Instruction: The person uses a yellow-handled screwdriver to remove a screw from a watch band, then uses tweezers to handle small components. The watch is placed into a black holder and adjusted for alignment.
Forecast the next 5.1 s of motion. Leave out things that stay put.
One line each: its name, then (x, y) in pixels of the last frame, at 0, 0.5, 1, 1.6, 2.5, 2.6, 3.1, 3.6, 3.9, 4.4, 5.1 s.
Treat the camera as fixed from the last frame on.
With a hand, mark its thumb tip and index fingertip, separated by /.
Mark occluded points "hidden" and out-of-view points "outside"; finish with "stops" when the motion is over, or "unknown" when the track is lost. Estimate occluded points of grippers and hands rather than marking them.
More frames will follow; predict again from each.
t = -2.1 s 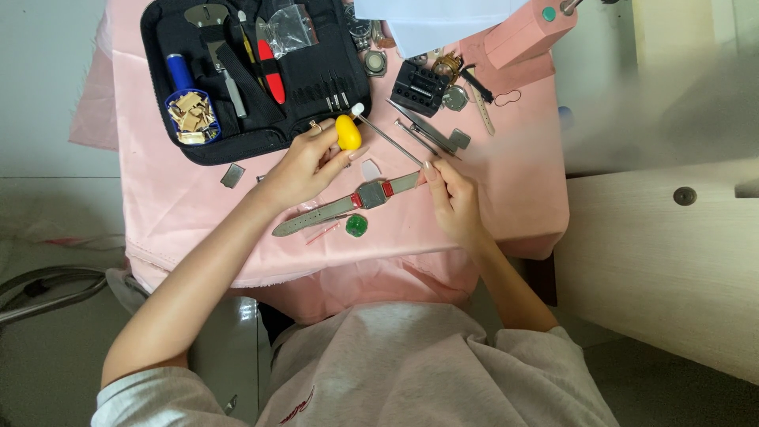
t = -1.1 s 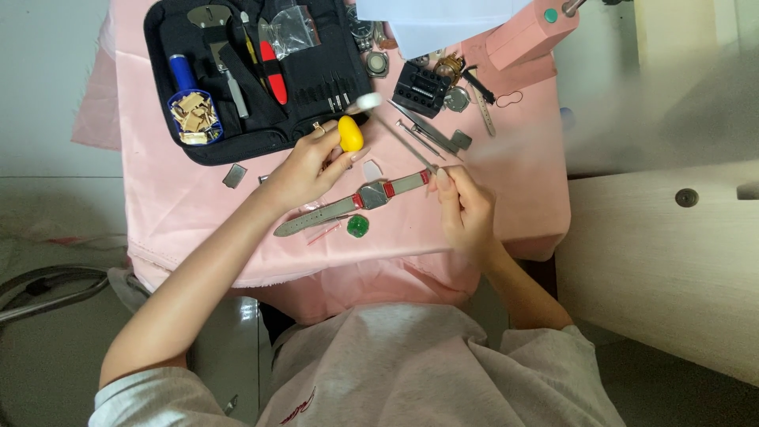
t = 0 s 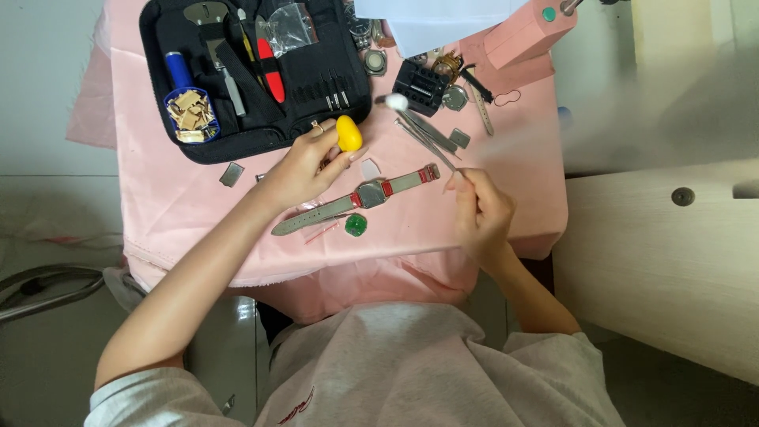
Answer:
small metal hammer with white tip: (427, 141) (401, 148) (414, 139) (410, 139) (401, 151) (396, 157) (434, 147) (404, 154) (412, 146) (396, 144) (395, 145)
right hand: (463, 177)/(448, 187) (445, 179)/(436, 188) (454, 170)/(441, 180) (446, 166)/(436, 177) (443, 181)/(434, 193) (446, 184)/(434, 196) (467, 180)/(452, 195) (454, 184)/(446, 183) (454, 173)/(442, 184) (437, 163)/(430, 179) (433, 164)/(428, 176)

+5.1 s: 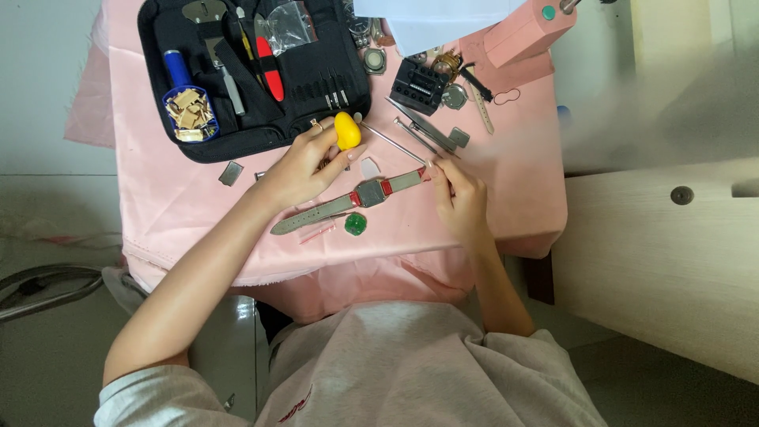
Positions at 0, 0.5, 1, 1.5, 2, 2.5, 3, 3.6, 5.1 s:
small metal hammer with white tip: (395, 144) (395, 149) (397, 154) (404, 161) stops
left hand: (354, 152)/(336, 162) (355, 150)/(342, 159) (360, 151)/(348, 155) (360, 155)/(350, 155) (359, 156)/(350, 155) (359, 155)/(355, 152) (352, 157)/(343, 143) (346, 146)/(331, 143) (341, 144)/(329, 129)
right hand: (433, 163)/(428, 175) (435, 167)/(431, 169) (436, 165)/(440, 160) (437, 161)/(440, 158) (434, 162)/(438, 160) (435, 162)/(437, 159) (434, 162)/(436, 161) (434, 163)/(435, 161) (442, 116)/(455, 99)

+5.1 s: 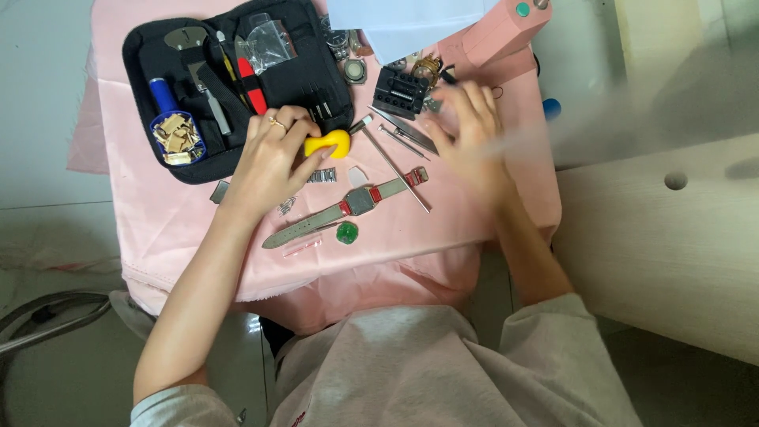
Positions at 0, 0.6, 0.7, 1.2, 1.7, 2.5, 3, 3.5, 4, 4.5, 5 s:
black watch case holder: (400, 93) (397, 94) (395, 95) (391, 95) (390, 95) (391, 93) (389, 106) stops
wristwatch with red and grey strap: (359, 200) (359, 200) (359, 200) (359, 200) (359, 200) (359, 200) (359, 200) (360, 203) (362, 205) (379, 146) (381, 101)
left hand: (327, 153)/(314, 139) (325, 144)/(314, 127) (325, 144)/(315, 127) (322, 146)/(316, 128) (323, 146)/(315, 128) (322, 142)/(313, 126) (323, 142)/(313, 127) (323, 144)/(316, 124) (323, 145)/(315, 126) (317, 139)/(312, 127) (365, 117)/(359, 106)
right hand: (425, 117)/(435, 99) (409, 121)/(425, 108) (408, 121)/(423, 110) (408, 119)/(414, 112) (412, 121)/(415, 113) (392, 119)/(407, 85) (391, 133)/(402, 85) (348, 219)/(345, 188) (349, 229)/(350, 198) (362, 149)/(362, 86) (361, 80)/(384, 68)

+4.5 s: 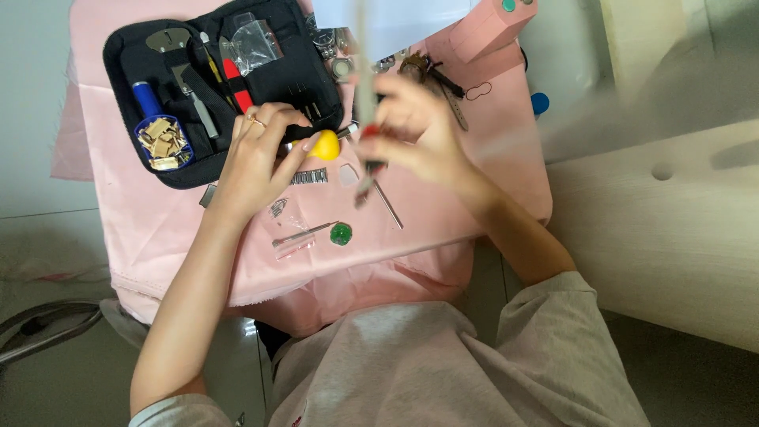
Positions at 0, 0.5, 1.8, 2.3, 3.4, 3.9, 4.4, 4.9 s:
black watch case holder: (378, 105) (378, 105) (371, 108) (370, 105) (372, 105) (372, 105) (371, 104) (368, 84)
wristwatch with red and grey strap: (370, 145) (371, 99) (372, 102) (372, 101) (372, 103) (372, 103) (372, 102) (366, 88)
left hand: (307, 139)/(302, 126) (355, 115)/(348, 104) (363, 119)/(365, 82) (363, 127)/(371, 98) (360, 112)/(344, 93) (355, 108)/(343, 94) (368, 115)/(343, 87) (333, 83)/(328, 44)
right hand: (352, 147)/(351, 85) (350, 78)/(373, 66) (377, 58)/(379, 58) (409, 104)/(399, 105) (402, 94)/(397, 104) (380, 127)/(383, 93) (379, 139)/(382, 95) (372, 118)/(381, 66)

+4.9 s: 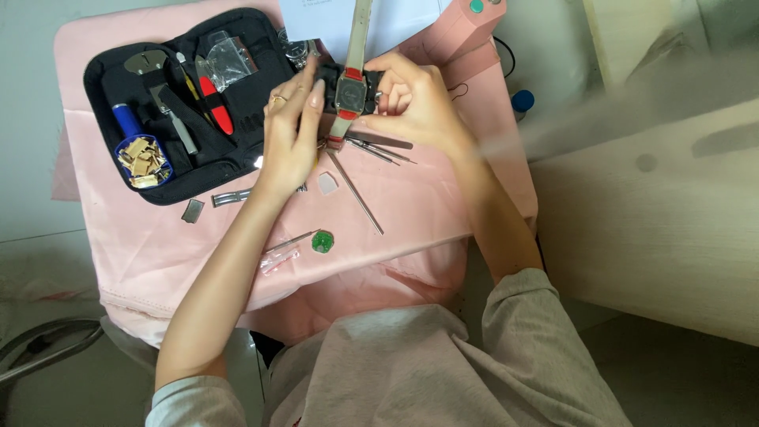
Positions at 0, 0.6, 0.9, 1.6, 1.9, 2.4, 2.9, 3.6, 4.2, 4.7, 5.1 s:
black watch case holder: (349, 91) (337, 99) (338, 98) (342, 106) (336, 105) (320, 93) (310, 91) (319, 93) (333, 104) (323, 98) (318, 92)
wristwatch with red and grey strap: (350, 95) (342, 101) (344, 103) (347, 107) (342, 106) (324, 94) (307, 83) (321, 92) (340, 104) (326, 95) (321, 91)
left hand: (316, 93)/(310, 55) (315, 95)/(323, 66) (319, 97)/(325, 67) (335, 106)/(332, 78) (337, 105)/(328, 79) (324, 95)/(305, 71) (300, 87)/(294, 77) (320, 94)/(300, 75) (340, 107)/(320, 83) (324, 98)/(308, 78) (321, 93)/(301, 75)
right hand: (359, 124)/(364, 73) (352, 135)/(350, 77) (350, 114)/(349, 79) (346, 107)/(343, 88) (347, 94)/(342, 87) (352, 84)/(347, 64) (351, 95)/(350, 77) (356, 83)/(362, 102) (359, 81)/(366, 113) (355, 88)/(359, 92) (352, 84)/(356, 79)

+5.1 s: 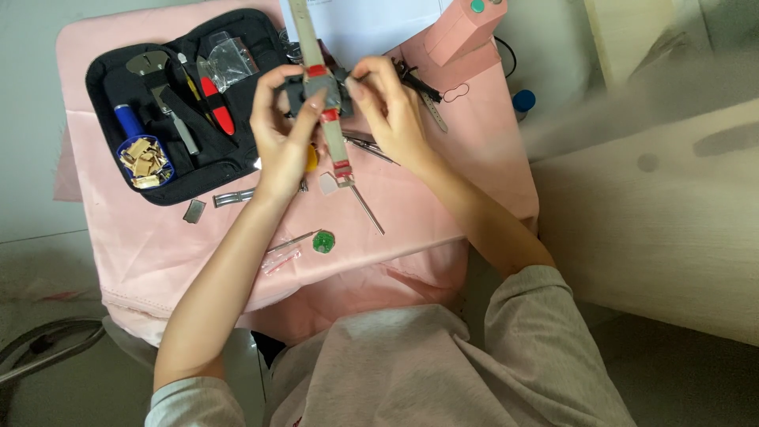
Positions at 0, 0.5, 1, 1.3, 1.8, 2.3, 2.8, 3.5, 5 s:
black watch case holder: (319, 93) (328, 104) (318, 99) (329, 101) (316, 100) (332, 102) (332, 109) stops
wristwatch with red and grey strap: (323, 91) (335, 102) (318, 91) (336, 100) (315, 91) (335, 96) (342, 108) (333, 119) (343, 112)
left hand: (322, 93)/(303, 76) (336, 103)/(316, 80) (312, 92)/(309, 86) (339, 105)/(315, 82) (306, 92)/(306, 85) (339, 108)/(312, 84) (346, 115)/(336, 73) (311, 89)/(316, 104) (350, 119)/(324, 91)
right hand: (353, 85)/(357, 79) (360, 83)/(345, 94) (351, 97)/(356, 90) (359, 77)/(374, 113) (347, 100)/(349, 87) (370, 80)/(368, 94) (369, 73)/(379, 104) (358, 87)/(371, 107) (367, 83)/(349, 87)

